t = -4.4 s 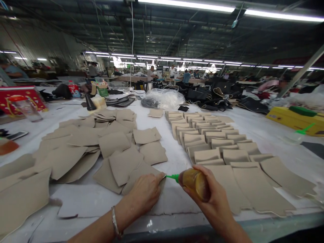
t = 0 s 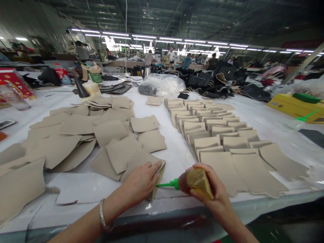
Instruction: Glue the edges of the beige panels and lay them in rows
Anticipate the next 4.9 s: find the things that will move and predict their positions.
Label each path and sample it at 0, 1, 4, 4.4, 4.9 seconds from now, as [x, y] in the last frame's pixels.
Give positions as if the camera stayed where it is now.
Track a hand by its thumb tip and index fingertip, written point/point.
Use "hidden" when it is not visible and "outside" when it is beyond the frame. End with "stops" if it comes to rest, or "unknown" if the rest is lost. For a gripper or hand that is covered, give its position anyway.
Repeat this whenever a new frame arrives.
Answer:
amber glue bottle with green nozzle: [194, 183] [196, 170] [206, 171] [208, 174] [228, 184]
stack of beige panels: [144, 167] [144, 166] [155, 101] stops
stack of beige panels: [143, 124] [143, 124] [147, 158] [146, 173] [145, 170]
left hand: [157, 172]/[162, 164] [158, 172]/[163, 165] [136, 156]/[138, 145] [152, 191]/[154, 179] [157, 188]/[160, 176]
right hand: [192, 183]/[196, 166] [191, 172]/[199, 158] [217, 166]/[198, 160] [218, 170]/[211, 163] [234, 183]/[230, 166]

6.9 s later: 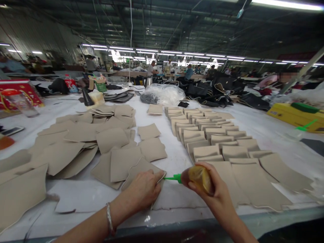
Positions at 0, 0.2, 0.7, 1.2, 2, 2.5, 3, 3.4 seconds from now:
amber glue bottle with green nozzle: [196, 179] [196, 179] [195, 186] [193, 198] [196, 196] [196, 203] [196, 193] [197, 184]
right hand: [191, 180]/[196, 166] [191, 180]/[197, 166] [192, 188]/[196, 172] [190, 197]/[193, 179] [192, 200]/[196, 181] [193, 206]/[196, 186] [193, 196]/[198, 178] [193, 186]/[199, 171]

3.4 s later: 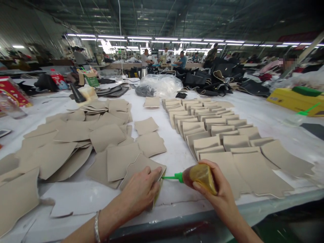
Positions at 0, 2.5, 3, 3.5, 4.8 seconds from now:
amber glue bottle with green nozzle: [198, 178] hidden [231, 182] hidden [198, 187]
stack of beige panels: [143, 173] [152, 106] stops
stack of beige panels: [146, 126] [140, 153] [143, 177] stops
left hand: [158, 180]/[163, 172] [146, 131]/[152, 131] [150, 194]/[152, 182] [148, 193]/[155, 184] [154, 184]/[163, 177]

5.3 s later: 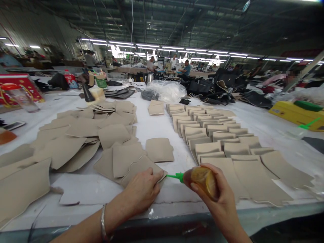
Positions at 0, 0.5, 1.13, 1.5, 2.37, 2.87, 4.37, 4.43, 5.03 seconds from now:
amber glue bottle with green nozzle: [200, 182] [196, 191] [190, 208] [191, 210] [199, 195] [197, 193] hidden hidden hidden
stack of beige panels: [144, 173] [144, 174] [144, 176] [144, 176] [144, 175] [145, 174] [157, 110] stops
stack of beige panels: [159, 150] [159, 150] [159, 150] [159, 150] [159, 150] [159, 150] [159, 150] [159, 150] [168, 146]
left hand: [156, 183]/[165, 177] [156, 182]/[165, 175] [156, 184]/[163, 175] [156, 183]/[163, 174] [156, 183]/[163, 174] [157, 183]/[163, 173] [161, 108]/[160, 110] [161, 112]/[160, 114] [169, 137]/[171, 135]
right hand: [194, 183]/[201, 169] [192, 192]/[198, 176] [189, 207]/[194, 185] [188, 210]/[193, 188] [194, 201]/[201, 181] [192, 194]/[198, 176] [200, 139]/[202, 125] unknown

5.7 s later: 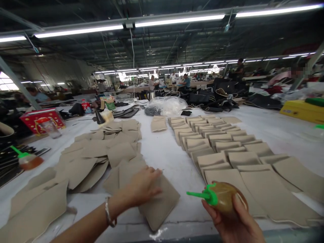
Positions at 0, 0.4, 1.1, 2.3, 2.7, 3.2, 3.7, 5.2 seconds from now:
amber glue bottle with green nozzle: [225, 198] [229, 202] [210, 196] [195, 187] [196, 188] [197, 192] [195, 201] [196, 211]
stack of beige panels: [158, 200] [152, 186] [149, 183] [151, 184] stops
left hand: [161, 191]/[164, 177] [155, 211]/[166, 207] [159, 194]/[164, 192] [160, 191]/[168, 191] [160, 192]/[168, 192] [160, 191]/[169, 189] [161, 190]/[170, 182] [161, 190]/[169, 183]
right hand: [232, 194]/[224, 186] [229, 199]/[228, 185] [206, 195]/[214, 180] [189, 186]/[195, 173] [191, 188]/[198, 175] [192, 192]/[197, 179] [191, 204]/[196, 188] [191, 213]/[198, 195]

